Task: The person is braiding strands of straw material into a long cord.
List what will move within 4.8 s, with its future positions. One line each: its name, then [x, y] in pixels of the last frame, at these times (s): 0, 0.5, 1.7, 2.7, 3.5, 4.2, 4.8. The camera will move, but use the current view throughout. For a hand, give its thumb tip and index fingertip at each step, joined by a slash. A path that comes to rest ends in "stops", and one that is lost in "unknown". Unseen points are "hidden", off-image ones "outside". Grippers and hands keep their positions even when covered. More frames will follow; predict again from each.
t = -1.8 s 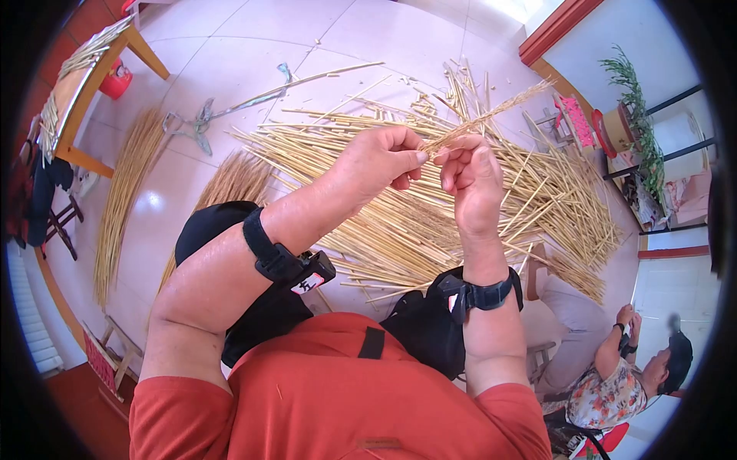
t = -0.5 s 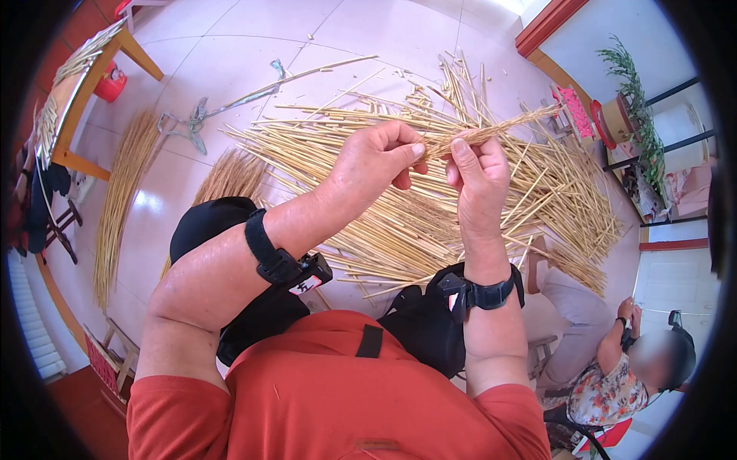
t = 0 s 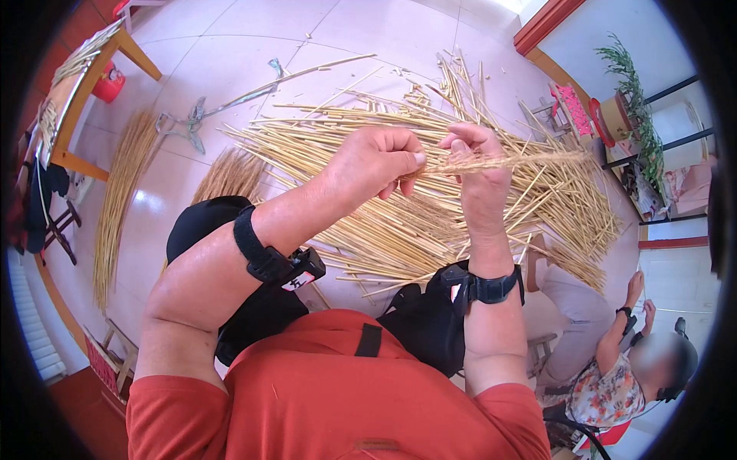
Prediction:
straw stalk with feathery seed head: [438, 168] [437, 177] [432, 152] [436, 141] [432, 164] [429, 167] [429, 170]
left hand: [422, 153]/[419, 165] [422, 162]/[418, 174] [414, 150]/[417, 153] [424, 146]/[424, 155] [422, 169]/[423, 171] [419, 169]/[421, 175] [417, 175]/[422, 179]
right hand: [452, 142]/[451, 129] [438, 148]/[440, 140] [441, 147]/[439, 150] [454, 143]/[447, 146] [441, 154]/[440, 157] [437, 158]/[438, 161] [437, 159]/[437, 166]

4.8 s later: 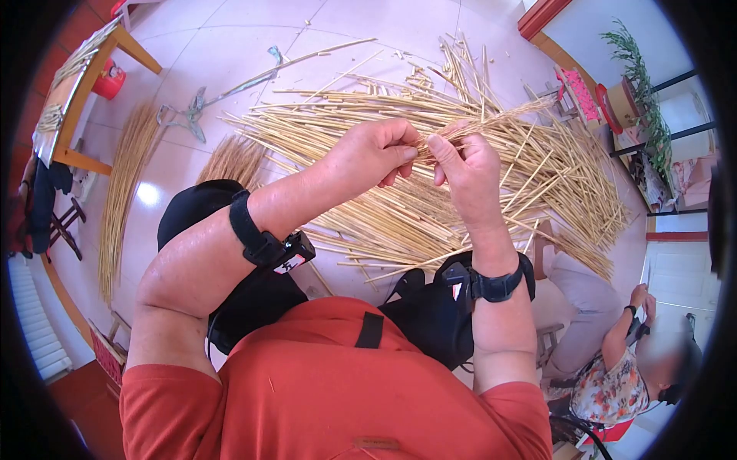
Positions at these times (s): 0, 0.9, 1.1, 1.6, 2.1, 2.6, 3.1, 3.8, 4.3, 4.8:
straw stalk with feathery seed head: [424, 145] [417, 157] [416, 159] [410, 162] [407, 163] [416, 153] [419, 154] [414, 157] [420, 152] [422, 154]
left hand: [412, 151]/[417, 155] [406, 163]/[410, 168] [405, 164]/[409, 169] [400, 168]/[404, 172] [399, 169]/[404, 175] [408, 157]/[414, 167] [410, 158]/[410, 165] [405, 150]/[405, 166] [407, 155]/[407, 162] [410, 162]/[409, 169]
right hand: [432, 133]/[432, 141] [424, 146]/[425, 151] [423, 148]/[423, 152] [416, 149]/[420, 156] [414, 153]/[417, 159] [426, 146]/[424, 154] [432, 142]/[432, 151] [422, 148]/[418, 155] [435, 141]/[431, 149] [437, 144]/[436, 159]

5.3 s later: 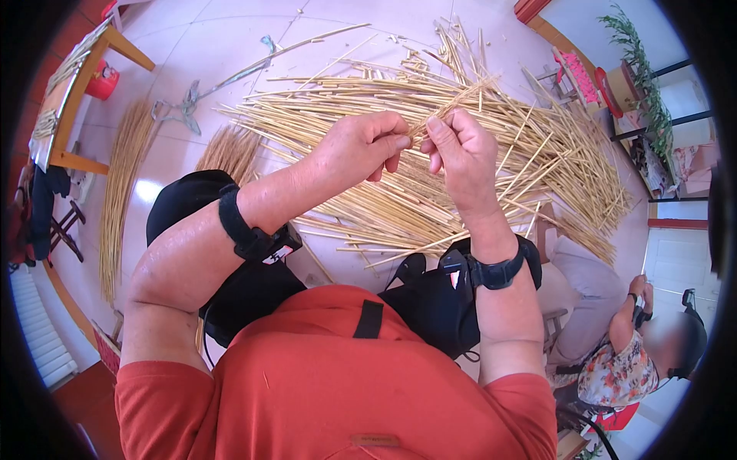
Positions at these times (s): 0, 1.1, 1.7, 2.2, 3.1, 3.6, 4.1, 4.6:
straw stalk with feathery seed head: [416, 131] [377, 161] [407, 141] [418, 139] [272, 77] [118, 184] hidden hidden
left hand: [405, 140]/[404, 148] [404, 120]/[407, 119] [390, 139]/[393, 157] [383, 147]/[386, 152] [264, 90]/[267, 91] [114, 179]/[115, 175] [190, 246]/[191, 243] [188, 207]/[188, 200]
right hand: [431, 117]/[432, 137] [431, 118]/[428, 130] [537, 102]/[523, 113] [475, 108]/[469, 113] [538, 99]/[530, 100] [511, 96]/[503, 98] [463, 108]/[461, 115] [443, 120]/[443, 120]

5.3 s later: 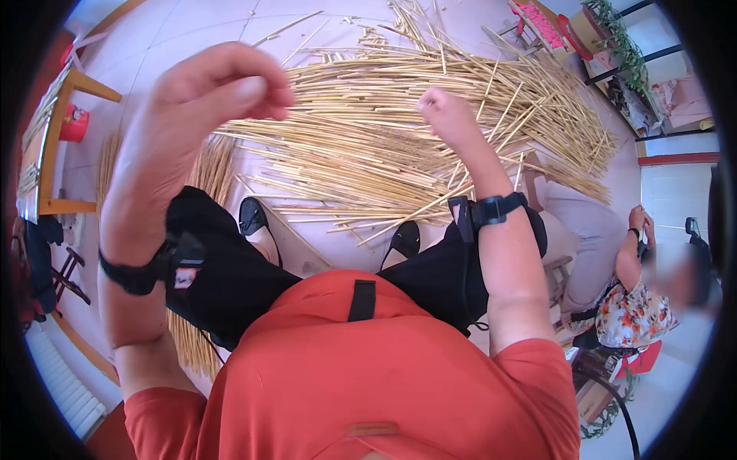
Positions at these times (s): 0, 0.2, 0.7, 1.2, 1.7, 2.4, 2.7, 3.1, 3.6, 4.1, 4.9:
pair of straw stalks with seed heads: hidden hidden [369, 139] [341, 129] [341, 137] [361, 7] [314, 35] [308, 65] [308, 89] [268, 50] [316, 44]
left hand: [227, 84]/[254, 83] [330, 90]/[336, 93] [356, 141]/[355, 126] [338, 123]/[337, 115] [335, 137]/[335, 138] [327, 16]/[329, 22] [259, 59]/[270, 65] [296, 74]/[299, 83] [292, 96]/[298, 108] [237, 63]/[247, 62] [270, 46]/[272, 53]
right hand: [425, 98]/[428, 102] [399, 154]/[402, 146] [347, 211]/[348, 198] [355, 196]/[358, 183] [358, 193]/[357, 187] [336, 120]/[341, 102] [374, 4]/[357, 7] [321, 45]/[314, 53] [347, 53]/[337, 52] [295, 34]/[294, 41] [350, 30]/[356, 33]

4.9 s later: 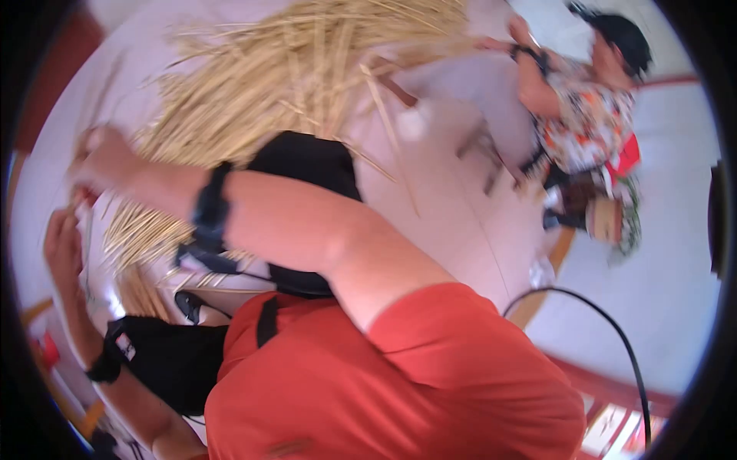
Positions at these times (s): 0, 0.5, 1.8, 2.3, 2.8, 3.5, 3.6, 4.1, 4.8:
pair of straw stalks with seed heads: [76, 198] [60, 210] [70, 174] [70, 194] [77, 234] [101, 197] [102, 193] [115, 192] [106, 195]
left hand: [70, 213]/[75, 215] [62, 226]/[67, 225] [77, 184]/[83, 183] [81, 193]/[85, 187] [87, 237]/[91, 236] [107, 202]/[115, 200] [108, 199]/[115, 198] [123, 204]/[122, 198] [103, 205]/[113, 204]
right hand: [77, 172]/[82, 169] [152, 53]/[151, 56] [88, 176]/[86, 180] [81, 199]/[85, 192] [97, 195]/[98, 196] [109, 159]/[110, 146] [107, 150]/[111, 136] [102, 192]/[107, 183] [103, 187]/[111, 186]

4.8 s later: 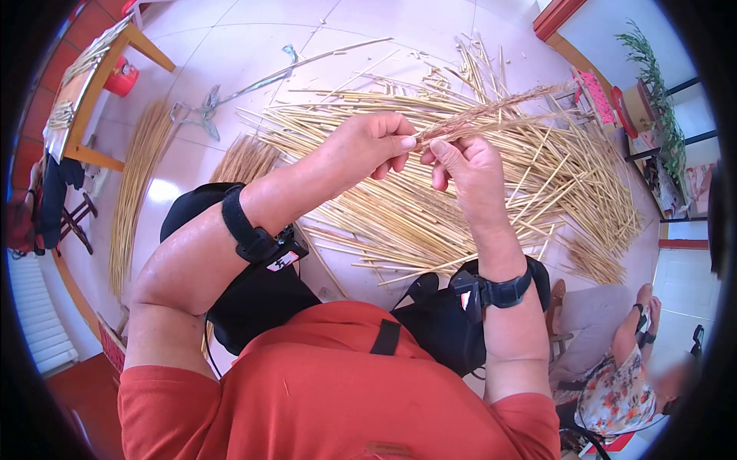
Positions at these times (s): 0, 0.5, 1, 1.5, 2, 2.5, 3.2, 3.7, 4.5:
pair of straw stalks with seed heads: [423, 139] [427, 143] [428, 142] [431, 142] [441, 155] [444, 159] [441, 161] [439, 160] [439, 153]
left hand: [411, 140]/[414, 149] [413, 143]/[416, 150] [413, 139]/[417, 152] [410, 141]/[409, 155] [415, 155]/[416, 162] [418, 154]/[420, 168] [415, 155]/[419, 169] [418, 152]/[419, 167] [420, 150]/[419, 160]
right hand: [435, 137]/[431, 141] [440, 146]/[432, 151] [456, 146]/[436, 153] [520, 136]/[498, 128] [515, 127]/[511, 127] [521, 129]/[514, 133] [518, 130]/[511, 132] [520, 132]/[515, 135] [522, 139]/[510, 138]

